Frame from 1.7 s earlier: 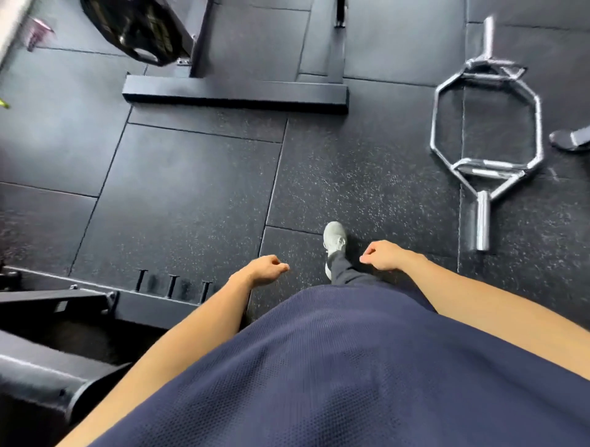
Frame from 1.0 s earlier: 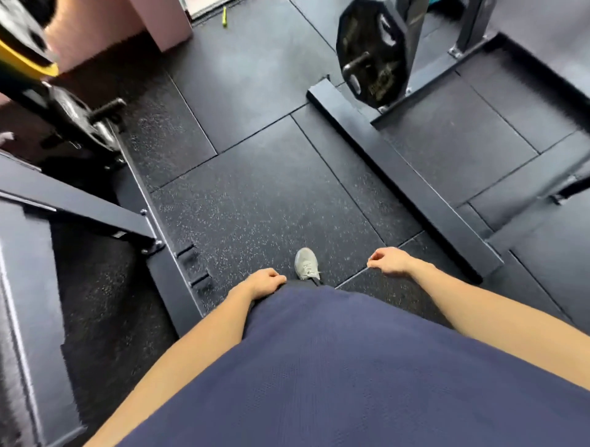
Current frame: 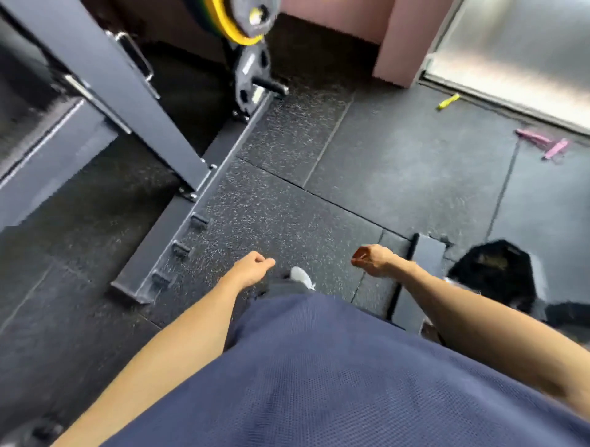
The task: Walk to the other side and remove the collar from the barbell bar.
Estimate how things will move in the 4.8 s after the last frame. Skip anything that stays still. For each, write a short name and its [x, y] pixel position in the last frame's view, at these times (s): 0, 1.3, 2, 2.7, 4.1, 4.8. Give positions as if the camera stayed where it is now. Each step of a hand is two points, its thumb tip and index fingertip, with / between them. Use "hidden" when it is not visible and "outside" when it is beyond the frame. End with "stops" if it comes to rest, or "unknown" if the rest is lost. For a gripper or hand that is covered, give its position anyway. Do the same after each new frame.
left hand: [271, 257]/[264, 262] outside unknown
right hand: [350, 256]/[354, 257] outside unknown

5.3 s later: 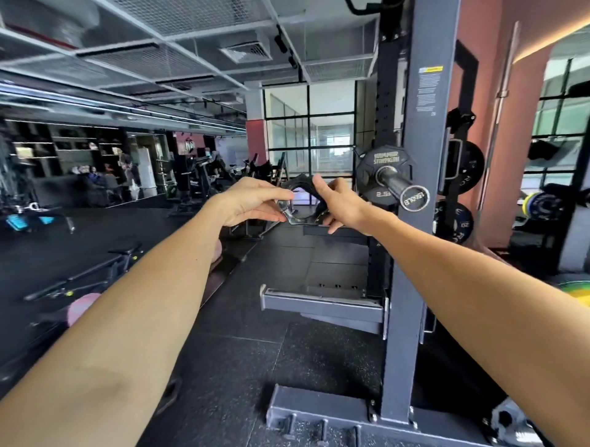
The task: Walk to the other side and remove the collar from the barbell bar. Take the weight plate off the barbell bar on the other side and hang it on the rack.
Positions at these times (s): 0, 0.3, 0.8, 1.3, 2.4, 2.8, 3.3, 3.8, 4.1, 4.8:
black barbell collar: [302, 201] [293, 210] [291, 231] [285, 256] [284, 289] [284, 290] [284, 290] [284, 290] [284, 290] hidden
left hand: [293, 199]/[289, 200] [285, 209]/[281, 211] [284, 228]/[282, 231] [279, 255]/[277, 257] [280, 283]/[278, 288] [279, 269]/[274, 270] [278, 260]/[273, 253] [283, 240]/[275, 229] [306, 243]/[298, 228] [378, 217]/[370, 199]
right hand: [311, 175]/[321, 187] [304, 193]/[308, 203] [298, 219]/[301, 229] [289, 248]/[291, 256] [291, 285]/[291, 293] [289, 272]/[296, 271] [288, 263]/[294, 253] [292, 245]/[300, 229] [314, 247]/[326, 227] [427, 231]/[440, 205]

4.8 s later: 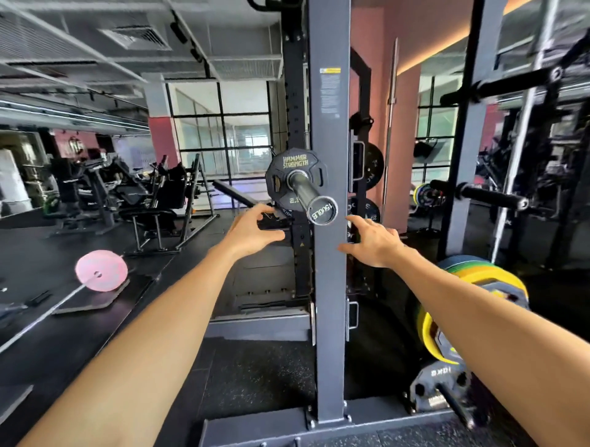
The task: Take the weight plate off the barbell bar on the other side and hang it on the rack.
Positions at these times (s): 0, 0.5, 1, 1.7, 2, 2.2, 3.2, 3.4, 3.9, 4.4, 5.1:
black 2.5 kg Hammer Strength plate: [297, 180] [297, 180] [297, 180] [302, 186] [309, 194] [312, 199] [371, 204] [418, 174] [476, 153] [497, 148] [579, 147]
left hand: [285, 233]/[276, 212] [277, 192]/[268, 175] [279, 182]/[272, 172] [270, 186]/[267, 174] [267, 188]/[265, 166] [267, 194]/[266, 168] [290, 186]/[293, 159] [339, 165]/[345, 131] [419, 138]/[426, 126] [452, 138]/[459, 129] [539, 135]/[538, 126]
right hand: [337, 244]/[347, 214] [336, 197]/[343, 174] [318, 178]/[320, 159] [330, 179]/[333, 173] [342, 183]/[346, 178] [348, 188]/[352, 181] [428, 184]/[440, 171] [476, 158]/[483, 146] [521, 139]/[528, 130] [529, 140]/[534, 133] outside

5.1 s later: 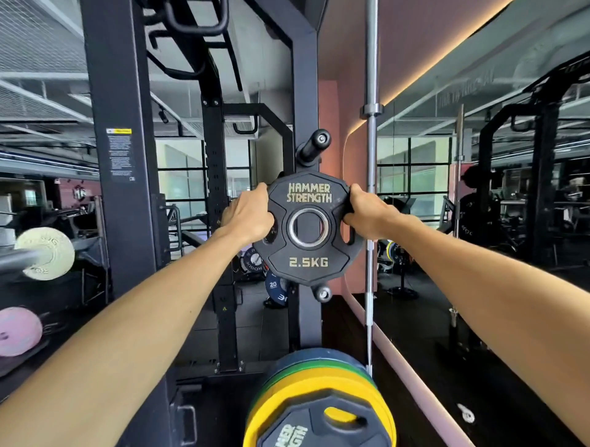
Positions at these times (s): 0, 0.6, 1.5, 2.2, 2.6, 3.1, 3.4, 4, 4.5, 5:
black 2.5 kg Hammer Strength plate: [309, 228] [327, 146] [313, 150] [307, 158] [306, 159] [302, 156] stops
left hand: [260, 211]/[264, 200] [277, 129]/[281, 121] [279, 138]/[279, 133] [280, 147]/[282, 135] [281, 158]/[276, 155] [286, 215]/[273, 203] [246, 223]/[224, 209] outside outside outside
right hand: [351, 213]/[354, 205] [362, 133]/[368, 125] [340, 139]/[344, 133] [329, 150]/[332, 145] [331, 163]/[334, 156] [318, 211]/[326, 207] [278, 218]/[284, 208] [33, 234]/[63, 211] outside outside

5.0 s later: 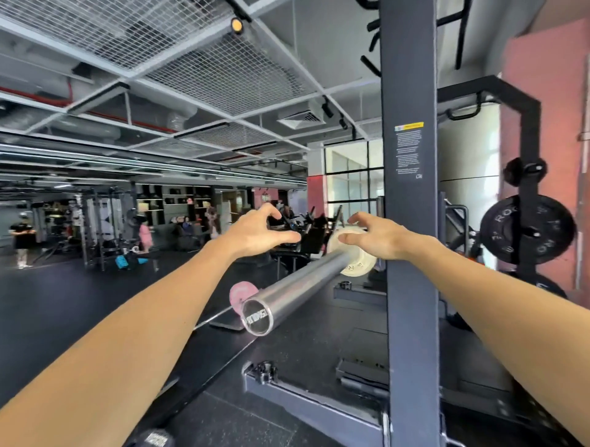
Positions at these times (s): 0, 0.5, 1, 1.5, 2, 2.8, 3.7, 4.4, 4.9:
small cream Rogue plate: [353, 252] [353, 252] [345, 249] [331, 261] [313, 274] [247, 324] [388, 241] [558, 219] outside
left hand: [301, 233]/[283, 217] [323, 239]/[316, 229] [331, 244]/[331, 239] [320, 254]/[319, 253] [298, 266]/[299, 262] [236, 300]/[237, 292] [360, 223]/[356, 216] [522, 205]/[516, 201] outside
right hand: [340, 234]/[349, 220] [359, 245]/[379, 233] [355, 244]/[368, 237] [341, 255]/[352, 258] [323, 268]/[340, 272] [258, 312]/[282, 319] [421, 223]/[447, 229] outside outside

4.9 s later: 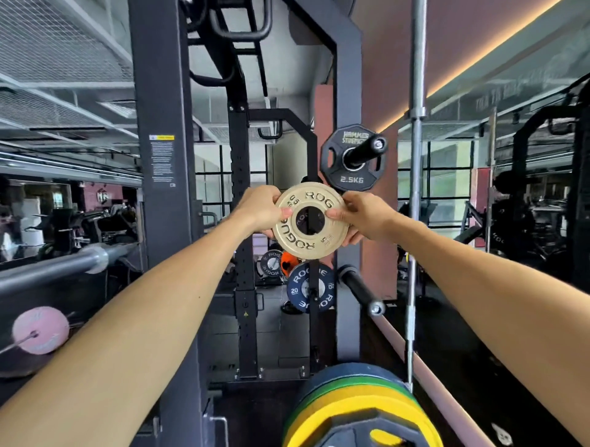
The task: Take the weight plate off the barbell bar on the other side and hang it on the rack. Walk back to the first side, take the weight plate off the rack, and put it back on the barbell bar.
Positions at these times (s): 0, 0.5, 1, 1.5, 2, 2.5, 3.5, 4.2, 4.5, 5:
small cream Rogue plate: [311, 220] [376, 180] [373, 140] [359, 154] [351, 161] [349, 161] hidden hidden hidden hidden
left hand: [289, 210]/[287, 208] [351, 168]/[347, 166] [353, 128]/[349, 125] [344, 144]/[333, 138] [332, 150]/[328, 143] [324, 186]/[309, 182] outside unknown
right hand: [327, 213]/[337, 214] [393, 170]/[400, 173] [387, 133]/[393, 135] [370, 150]/[381, 158] [360, 161]/[372, 170] [345, 194]/[353, 190] outside outside outside unknown

